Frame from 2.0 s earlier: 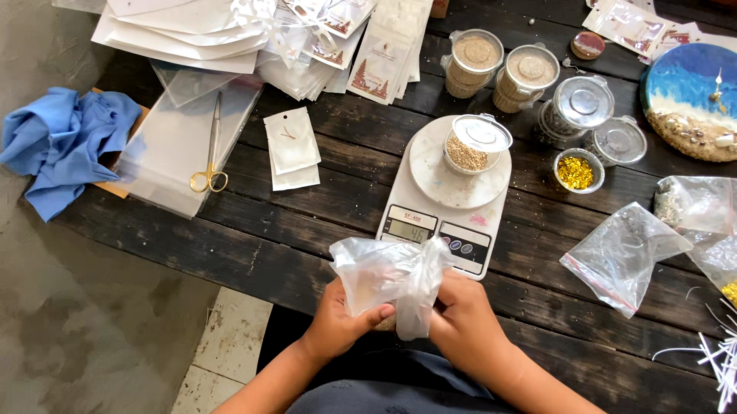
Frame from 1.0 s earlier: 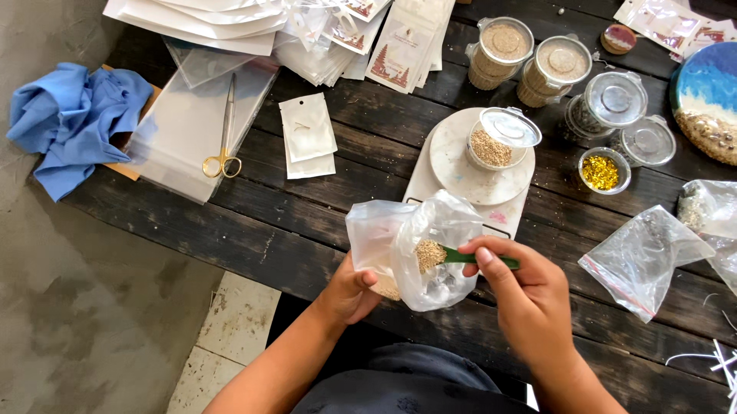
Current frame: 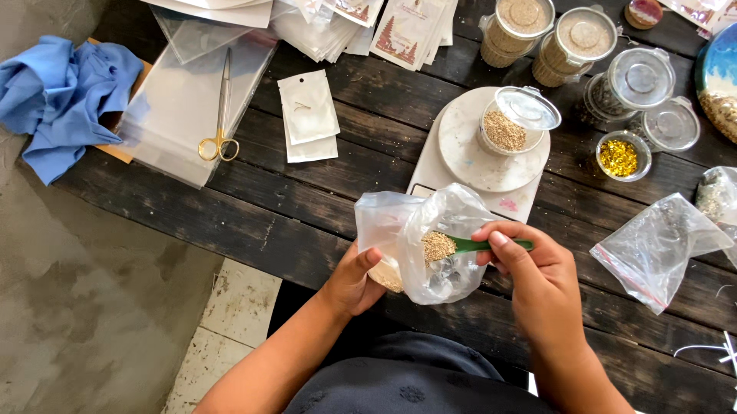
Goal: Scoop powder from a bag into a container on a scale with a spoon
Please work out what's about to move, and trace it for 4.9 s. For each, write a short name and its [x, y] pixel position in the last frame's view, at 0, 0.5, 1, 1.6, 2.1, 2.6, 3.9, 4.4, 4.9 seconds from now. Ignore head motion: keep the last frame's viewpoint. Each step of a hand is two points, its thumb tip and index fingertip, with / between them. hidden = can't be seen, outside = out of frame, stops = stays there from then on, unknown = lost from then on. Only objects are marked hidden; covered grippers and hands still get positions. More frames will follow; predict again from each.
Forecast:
clear plastic bag of tan granules: [417, 243] [414, 236] [398, 227] [363, 222] stops
green plastic spoon: [472, 245] [504, 228] [559, 165] [564, 128] [562, 132] [543, 149] [566, 141] [566, 142] [550, 151]
left hand: [378, 250]/[408, 215] [375, 246]/[407, 216] [357, 243]/[386, 200] [313, 236]/[350, 196] [311, 235]/[348, 195] [314, 235]/[351, 198] stops
right hand: [498, 234]/[479, 237] [540, 223]/[525, 215] [596, 170]/[585, 163] [593, 128]/[580, 124] [583, 146]/[574, 137] [567, 158]/[555, 151] [593, 146]/[581, 139] [594, 144]/[583, 139] [548, 158]/[543, 147]

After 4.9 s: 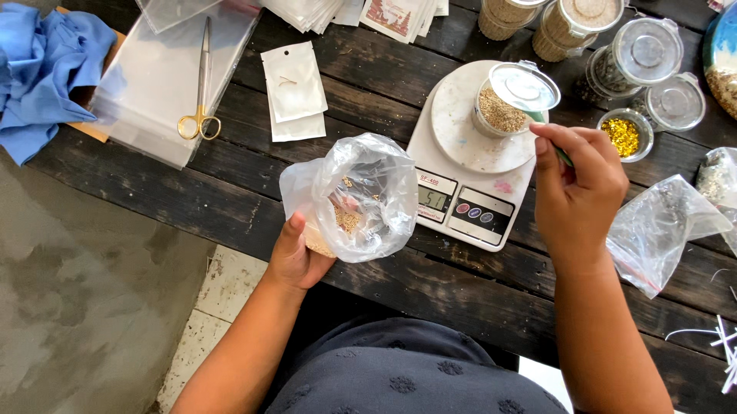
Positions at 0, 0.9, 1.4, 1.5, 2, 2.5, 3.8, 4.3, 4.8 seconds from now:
clear plastic bag of tan granules: [350, 200] [349, 196] [361, 216] [359, 218] [361, 216] [362, 219] [365, 221] stops
green plastic spoon: [545, 129] [473, 195] [381, 253] [381, 253] [390, 243] [386, 251] [388, 249] [403, 234] [414, 225]
left hand: [299, 214]/[337, 175] [298, 207]/[336, 178] [323, 222]/[342, 190] [323, 222]/[344, 193] [331, 217]/[348, 196] [338, 221]/[351, 198] [338, 220]/[352, 199] [350, 225]/[361, 206] [343, 221]/[359, 203]
right hand: [543, 136]/[538, 125] [502, 209]/[481, 201] [390, 273]/[385, 260] [391, 268]/[387, 253] [411, 255]/[406, 248] [399, 265]/[388, 255] [406, 259]/[388, 248] [411, 234]/[396, 240] [434, 221]/[416, 221]

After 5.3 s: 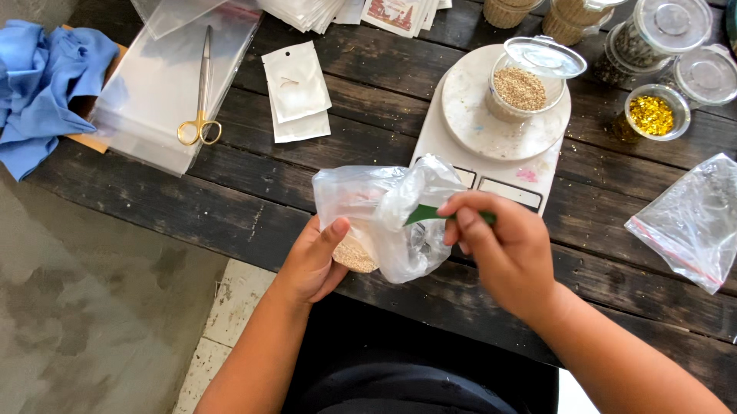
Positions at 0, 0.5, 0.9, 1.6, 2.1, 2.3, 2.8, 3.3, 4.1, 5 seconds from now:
clear plastic bag of tan granules: [382, 219] [388, 221] [390, 222] [384, 220] [380, 213] [378, 206] [362, 200] stops
green plastic spoon: [438, 214] [406, 233] [404, 234] [441, 211] [454, 197] [476, 175] [566, 114] [575, 101] [575, 94] [569, 90]
left hand: [344, 215]/[367, 199] [361, 225]/[376, 199] [368, 228]/[377, 198] [342, 215]/[367, 193] [332, 202]/[368, 182] [323, 201]/[366, 183] [295, 201]/[349, 178] [293, 201]/[344, 173] [292, 203]/[345, 176] [293, 203]/[344, 169]
right hand: [462, 212]/[443, 211] [434, 229]/[424, 251] [443, 225]/[427, 243] [468, 200]/[451, 199] [494, 187]/[473, 183] [524, 173]/[506, 174] [614, 125]/[603, 117] [608, 113]/[591, 96] [604, 109]/[589, 89] [596, 113]/[584, 96]

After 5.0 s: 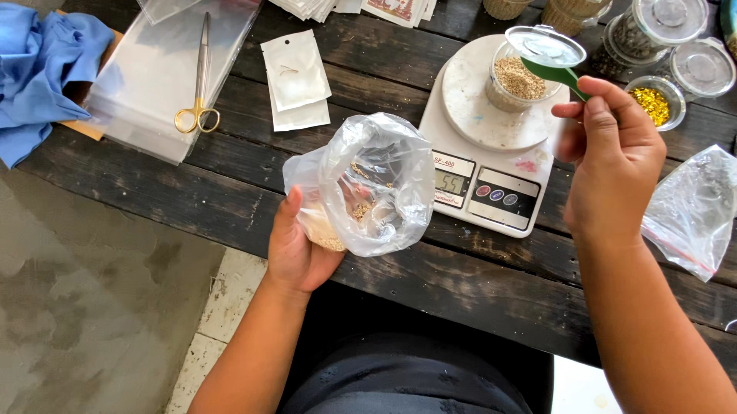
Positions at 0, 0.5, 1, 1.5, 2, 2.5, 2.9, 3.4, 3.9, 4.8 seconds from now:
clear plastic bag of tan granules: [362, 186] [362, 186] [380, 203] [387, 212] [381, 206] [379, 202] [379, 201] [378, 199] [378, 196] [368, 194]
green plastic spoon: [569, 78] [556, 93] [406, 209] [400, 226] [437, 200] [442, 192] [444, 189] [456, 178] [546, 107] [577, 88]
left hand: [294, 188]/[344, 157] [295, 188]/[346, 162] [346, 212]/[370, 184] [365, 219]/[373, 190] [348, 208]/[363, 185] [334, 195]/[361, 177] [335, 194]/[363, 174] [334, 191]/[361, 169] [330, 189]/[368, 175] [307, 191]/[355, 168]
right hand: [595, 101]/[583, 85] [590, 107]/[574, 95] [444, 225]/[418, 219] [428, 228]/[420, 257] [467, 198]/[444, 194] [480, 188]/[458, 183] [482, 185]/[462, 181] [500, 175]/[479, 166] [595, 120]/[583, 110] [605, 103]/[595, 81]

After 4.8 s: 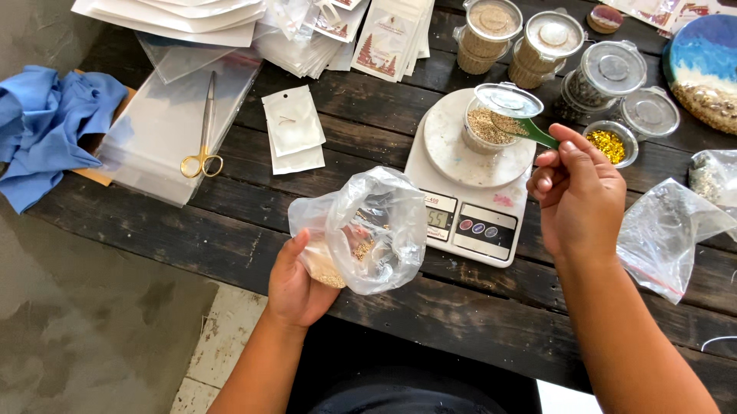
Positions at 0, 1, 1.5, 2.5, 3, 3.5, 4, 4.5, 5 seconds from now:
clear plastic bag of tan granules: [360, 231] [360, 233] [360, 232] [358, 232] [358, 232] [359, 232] [363, 229] [380, 247] [377, 247]
green plastic spoon: [539, 135] [537, 131] [533, 129] [517, 134] [520, 135] [525, 134] [448, 223] [391, 260] [390, 258]
left hand: [305, 230]/[348, 207] [303, 231]/[347, 208] [303, 229]/[344, 202] [304, 230]/[345, 206] [304, 231]/[345, 205] [304, 232]/[347, 209] [316, 234]/[348, 207] [345, 248]/[366, 222] [341, 247]/[363, 221]
right hand: [564, 147]/[553, 129] [556, 143]/[547, 125] [552, 145]/[542, 125] [542, 151]/[528, 134] [549, 154]/[534, 140] [553, 153]/[538, 140] [491, 245]/[465, 234] [420, 277]/[400, 282] [428, 258]/[406, 260]

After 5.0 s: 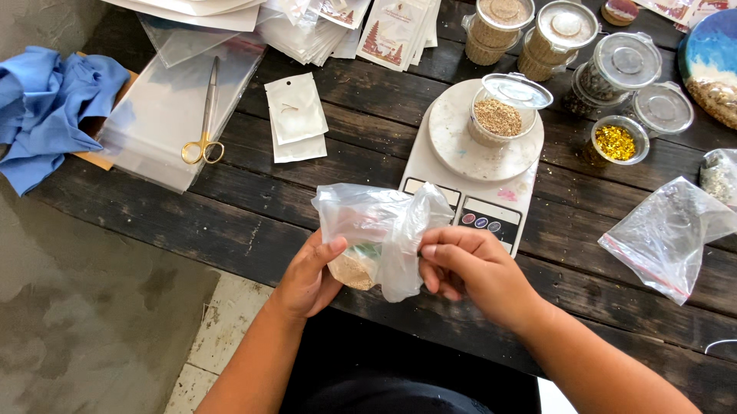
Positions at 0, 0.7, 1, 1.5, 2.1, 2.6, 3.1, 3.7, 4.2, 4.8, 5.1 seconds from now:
clear plastic bag of tan granules: [379, 239] [371, 232] [370, 228] [360, 217] stops
green plastic spoon: [391, 251] [429, 229] [440, 213] [479, 184] [536, 132] [547, 130] stops
left hand: [342, 238]/[365, 213] [322, 228]/[353, 199] [320, 224]/[354, 198] [304, 214]/[346, 192] [297, 215]/[346, 198] [297, 216]/[344, 195] [297, 216]/[346, 198] [296, 216]/[347, 199] [296, 215]/[346, 195] stops
right hand: [430, 252]/[408, 253] [455, 228]/[434, 223] [475, 214]/[457, 208] [526, 190]/[508, 184] [568, 152]/[557, 136] [565, 142]/[556, 122] [564, 144]/[555, 123] stops

